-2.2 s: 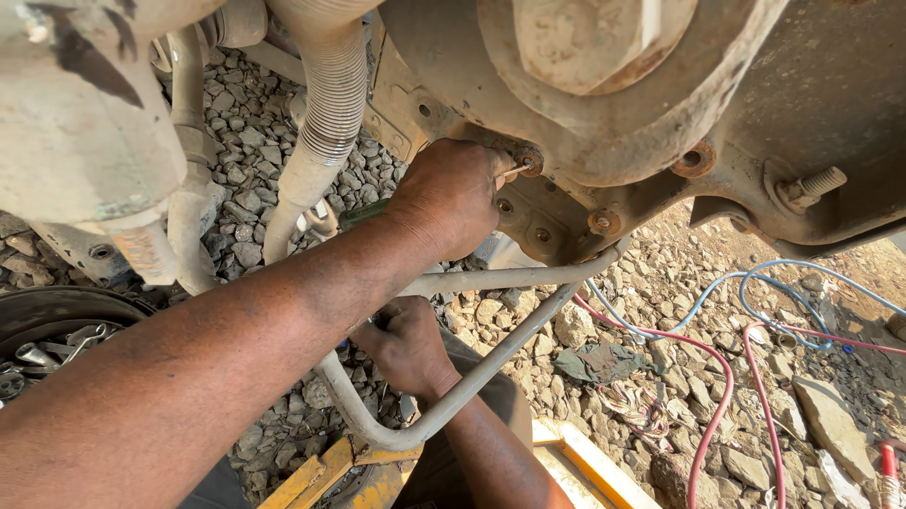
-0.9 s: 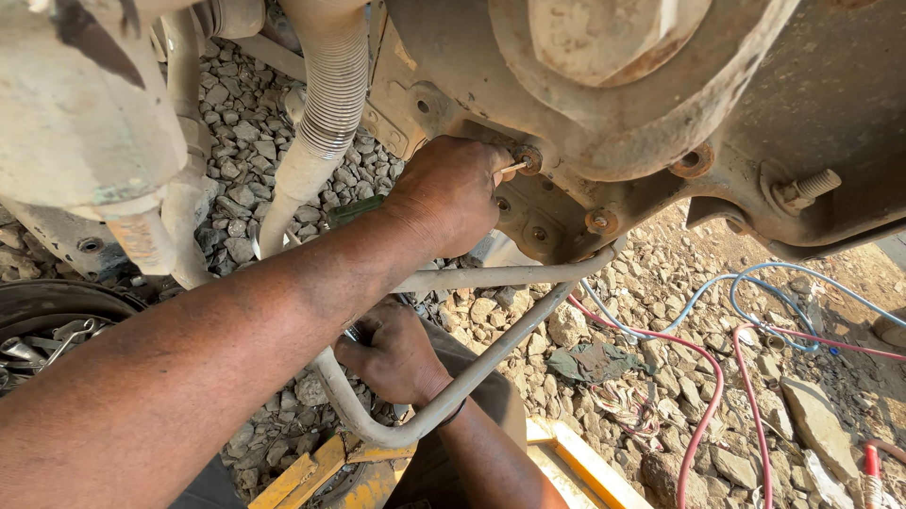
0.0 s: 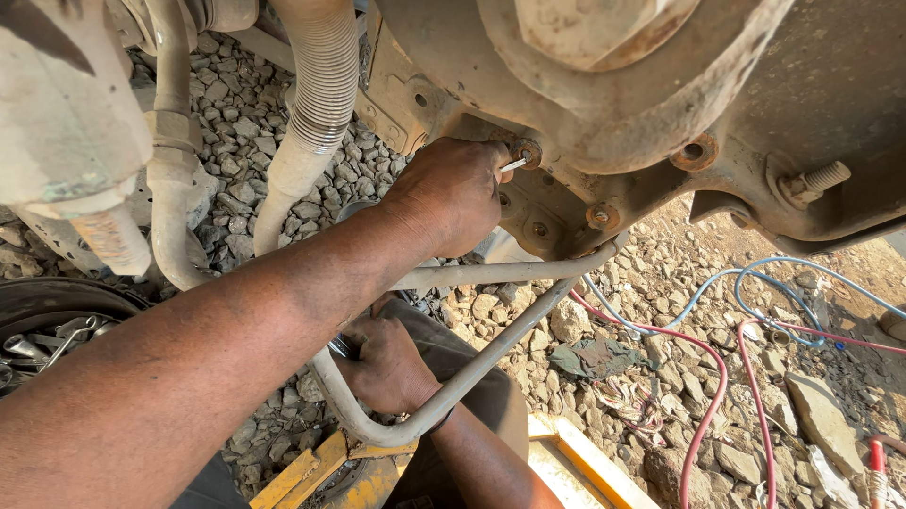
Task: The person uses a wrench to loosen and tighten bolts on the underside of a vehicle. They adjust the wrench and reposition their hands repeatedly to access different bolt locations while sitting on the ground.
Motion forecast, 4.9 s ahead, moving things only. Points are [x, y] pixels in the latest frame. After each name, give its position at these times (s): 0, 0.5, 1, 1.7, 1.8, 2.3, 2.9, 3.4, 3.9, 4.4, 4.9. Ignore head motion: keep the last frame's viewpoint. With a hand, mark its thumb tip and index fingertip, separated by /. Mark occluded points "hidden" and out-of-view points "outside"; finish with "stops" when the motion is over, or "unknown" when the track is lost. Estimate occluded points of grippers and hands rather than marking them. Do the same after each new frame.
large silver open-end wrench: [337, 344] [339, 340] [336, 352] [326, 358] [328, 346] [328, 343] [353, 318] [332, 344] [354, 323] [340, 338] [338, 361]
right hand: [320, 361]/[318, 341] [323, 353]/[313, 328] [317, 369]/[314, 346] [310, 374]/[300, 346] [307, 355]/[297, 330] [306, 350]/[305, 336] [344, 335]/[345, 336] [321, 351]/[311, 332] [345, 353]/[342, 339] [347, 365]/[321, 312] [337, 387]/[315, 347]

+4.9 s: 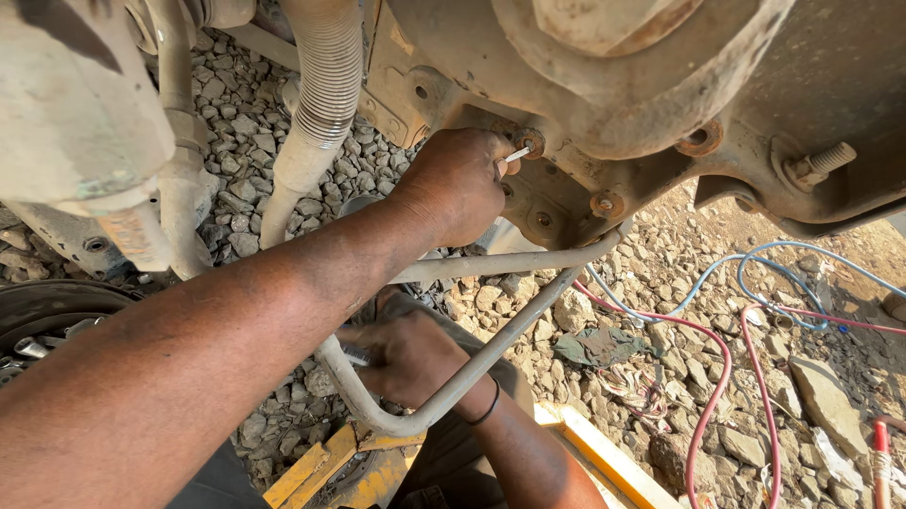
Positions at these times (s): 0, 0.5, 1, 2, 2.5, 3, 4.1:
large silver open-end wrench: [348, 353] [376, 310] [425, 295] [354, 357] [356, 336] [358, 355] [416, 325]
left hand: [498, 185]/[512, 169] [493, 182]/[510, 175] [498, 178]/[508, 179] [504, 168]/[511, 177] [511, 171]/[516, 178] [511, 185]/[513, 192] [513, 183]/[519, 186]
right hand: [349, 378]/[326, 340] [395, 344]/[373, 296] [451, 336]/[437, 288] [382, 398]/[358, 347] [385, 382]/[354, 326] [376, 406]/[370, 350] [435, 378]/[429, 325]

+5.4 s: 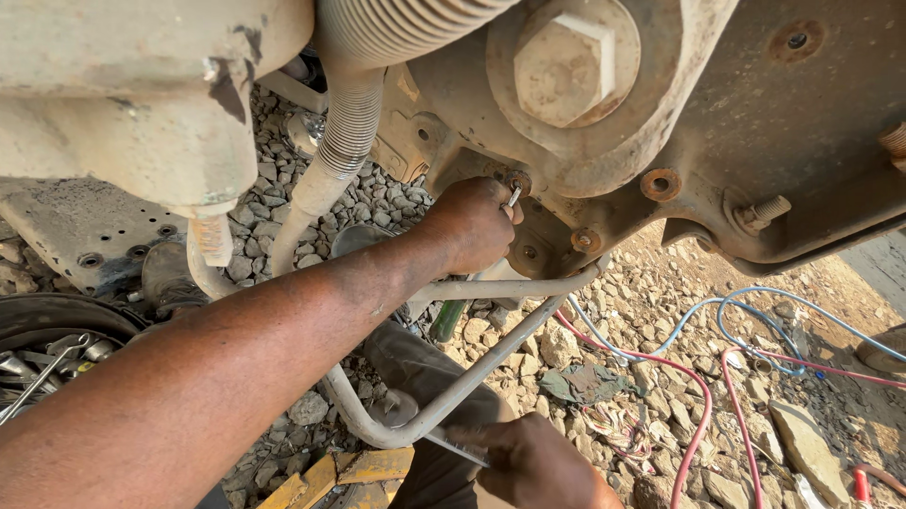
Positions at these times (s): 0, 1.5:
large silver open-end wrench: [442, 438] [415, 439]
right hand: [489, 473]/[452, 434] [441, 486]/[426, 446]

